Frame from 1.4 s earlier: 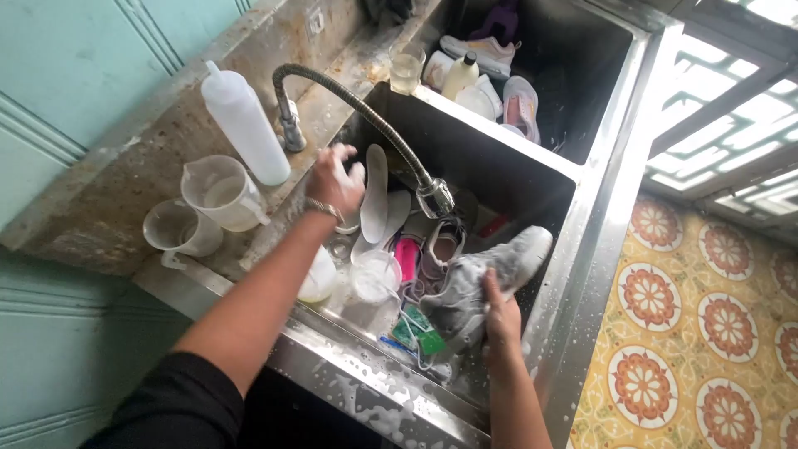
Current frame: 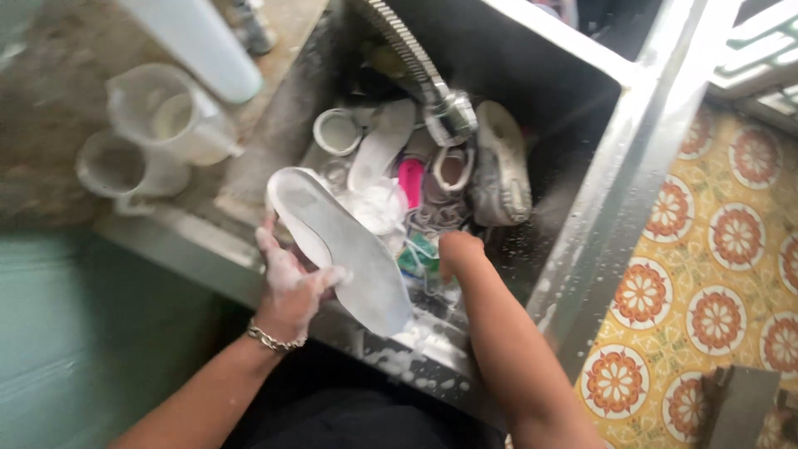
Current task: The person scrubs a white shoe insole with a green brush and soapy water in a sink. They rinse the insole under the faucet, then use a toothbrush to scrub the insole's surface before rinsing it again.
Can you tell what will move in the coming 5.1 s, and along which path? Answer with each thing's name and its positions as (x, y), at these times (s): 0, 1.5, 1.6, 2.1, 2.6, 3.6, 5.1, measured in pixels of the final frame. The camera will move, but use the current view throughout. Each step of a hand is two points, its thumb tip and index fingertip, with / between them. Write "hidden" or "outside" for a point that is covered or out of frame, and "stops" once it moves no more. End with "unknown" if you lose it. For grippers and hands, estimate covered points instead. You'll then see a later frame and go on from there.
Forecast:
white shoe insole: (342, 252) (336, 312) (348, 311) (409, 310) (431, 293) (419, 304) (425, 308)
green scrub brush: hidden (459, 270) (486, 288) (435, 321) (423, 341) (437, 321) (412, 355)
left hand: (344, 272)/(271, 216) (302, 285)/(279, 243) (311, 294)/(299, 271) (394, 361)/(398, 311) (408, 357)/(407, 308) (409, 347)/(403, 287) (406, 354)/(396, 291)
right hand: (446, 279)/(446, 256) (456, 274)/(470, 241) (489, 296)/(504, 264) (423, 335)/(432, 316) (415, 354)/(414, 343) (433, 335)/(431, 321) (405, 378)/(405, 360)

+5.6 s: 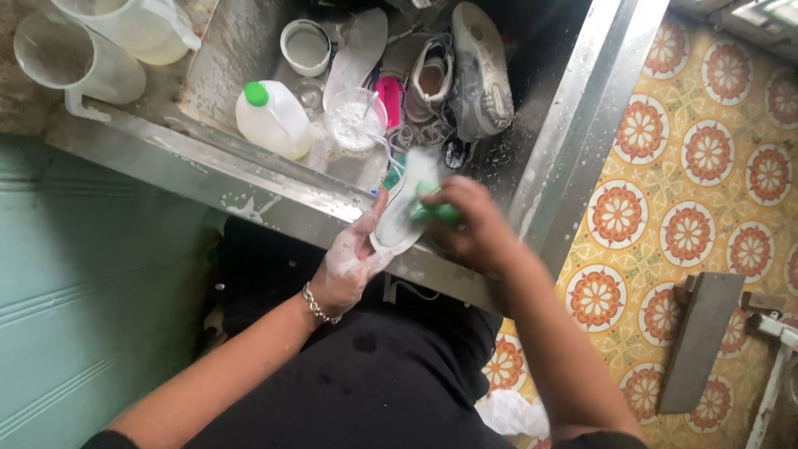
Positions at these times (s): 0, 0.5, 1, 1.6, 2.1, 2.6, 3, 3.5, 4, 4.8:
white shoe insole: (407, 202) (428, 192) (428, 191) (430, 185) (413, 202) (401, 219) (427, 190) (412, 206) (408, 207) (420, 200)
green scrub brush: (433, 206) (427, 228) (401, 246) (403, 245) (383, 248) (416, 213) (409, 243) (412, 246) (439, 225) (440, 225)
left hand: (396, 250)/(385, 189) (396, 254)/(385, 195) (393, 261)/(382, 204) (396, 255)/(385, 198) (387, 269)/(379, 202) (398, 246)/(397, 204) (404, 261)/(405, 209) (399, 251)/(391, 202) (397, 252)/(387, 197) (394, 258)/(387, 201)
right hand: (428, 228)/(428, 208) (432, 267)/(426, 231) (392, 267)/(391, 248) (397, 262)/(399, 242) (373, 266)/(378, 252) (411, 222)/(419, 200) (394, 261)/(402, 240) (403, 257)/(409, 242) (422, 230)/(431, 218) (426, 236)/(431, 217)

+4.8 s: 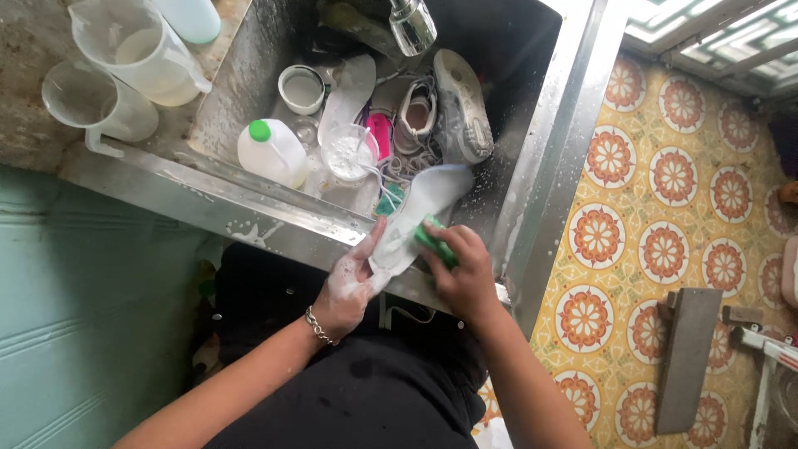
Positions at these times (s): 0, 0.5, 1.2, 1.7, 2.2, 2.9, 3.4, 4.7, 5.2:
white shoe insole: (415, 220) (420, 215) (305, 208) (284, 222) (398, 257) (404, 261) (409, 259) (403, 262) (422, 248)
green scrub brush: (435, 242) (424, 253) (398, 173) (351, 148) (435, 231) (412, 239) (436, 230) (455, 229) (376, 269)
left hand: (393, 275)/(385, 221) (393, 272)/(383, 219) (280, 282)/(269, 231) (273, 278)/(233, 228) (378, 286)/(381, 244) (382, 273)/(384, 246) (377, 277)/(382, 250) (374, 279)/(382, 253) (388, 290)/(371, 279)
right hand: (422, 253)/(426, 235) (418, 261)/(422, 251) (397, 186)/(395, 157) (363, 159)/(344, 150) (423, 241)/(429, 218) (411, 257)/(409, 240) (431, 237)/(435, 217) (448, 239)/(448, 223) (378, 291)/(368, 268)

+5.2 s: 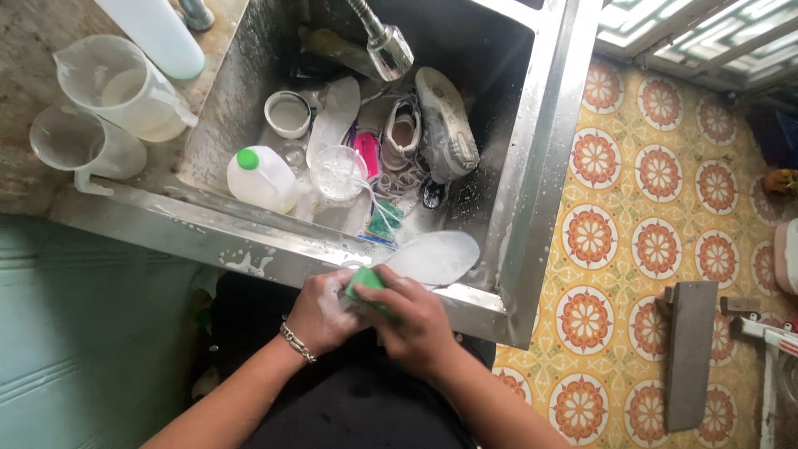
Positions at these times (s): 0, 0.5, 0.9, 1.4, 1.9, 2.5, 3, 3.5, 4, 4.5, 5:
white shoe insole: (411, 266) (399, 281) (397, 281) (389, 291) (390, 288) (395, 281) (390, 288) (407, 263) (390, 281) (398, 269) (396, 283)
green scrub brush: (368, 289) (451, 246) (411, 266) (463, 253) (413, 277) (395, 272) (448, 245) (364, 291) (405, 252) (381, 267) (450, 242)
left hand: (381, 310)/(363, 300) (369, 302)/(373, 281) (369, 303)/(375, 275) (349, 312)/(356, 280) (355, 312)/(360, 278) (352, 316)/(362, 278) (358, 310)/(365, 275) (373, 305)/(369, 283) (376, 303)/(371, 288) (368, 298)/(362, 294) (379, 304)/(383, 272)
right hand: (371, 311)/(359, 290) (441, 256)/(444, 240) (403, 285)/(397, 271) (450, 259)/(453, 245) (404, 300)/(395, 287) (392, 292)/(381, 282) (439, 254)/(438, 239) (375, 309)/(359, 298) (404, 274)/(397, 263) (386, 295)/(376, 283) (442, 256)/(464, 208)

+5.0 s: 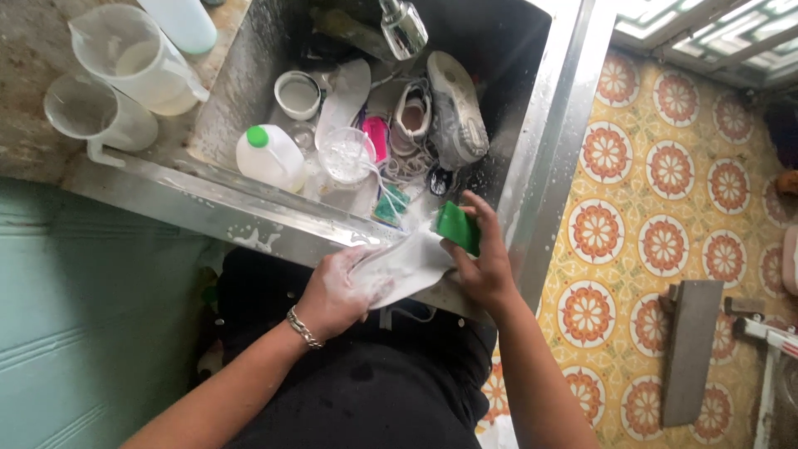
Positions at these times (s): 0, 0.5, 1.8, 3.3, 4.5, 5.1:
white shoe insole: (401, 267) (416, 245) (411, 260) (438, 144) (397, 144) (406, 134)
green scrub brush: (456, 228) (409, 285) (415, 267) hidden hidden hidden
left hand: (384, 287)/(389, 256) (379, 299)/(402, 254) (383, 300)/(386, 263) (325, 39)/(288, 6) (379, 108)/(378, 107) (392, 110)/(379, 73)
right hand: (448, 242)/(472, 194) (419, 268)/(419, 260) (428, 242)/(427, 232) (447, 139)/(470, 119) (408, 147)/(421, 125) (423, 162)/(423, 125)

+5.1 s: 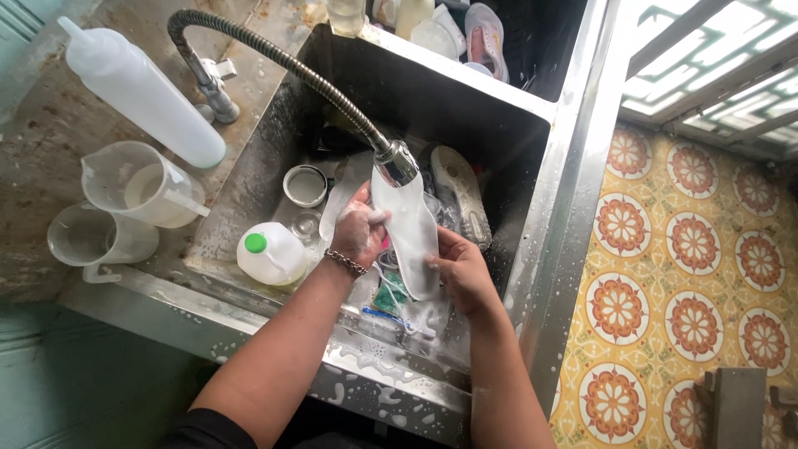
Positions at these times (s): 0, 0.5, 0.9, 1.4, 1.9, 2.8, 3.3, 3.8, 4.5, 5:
white shoe insole: (407, 231) (431, 250) (411, 229) (423, 208) (446, 201) (425, 197) (417, 213) (421, 217) (422, 228) (425, 255)
left hand: (393, 208)/(382, 171) (426, 233)/(418, 201) (386, 193)/(383, 187) (406, 214)/(398, 182) (429, 226)/(430, 197) (407, 204)/(406, 198) (410, 211)/(403, 214) (407, 190)/(406, 219) (404, 239)/(403, 228) (285, 241)/(281, 243)
right hand: (423, 260)/(424, 222) (450, 287)/(438, 238) (429, 273)/(426, 251) (438, 259)/(438, 222) (447, 246)/(455, 216) (426, 248)/(432, 212) (411, 274)/(413, 234) (409, 238)/(421, 228) (428, 241)/(442, 221) (403, 264)/(413, 229)

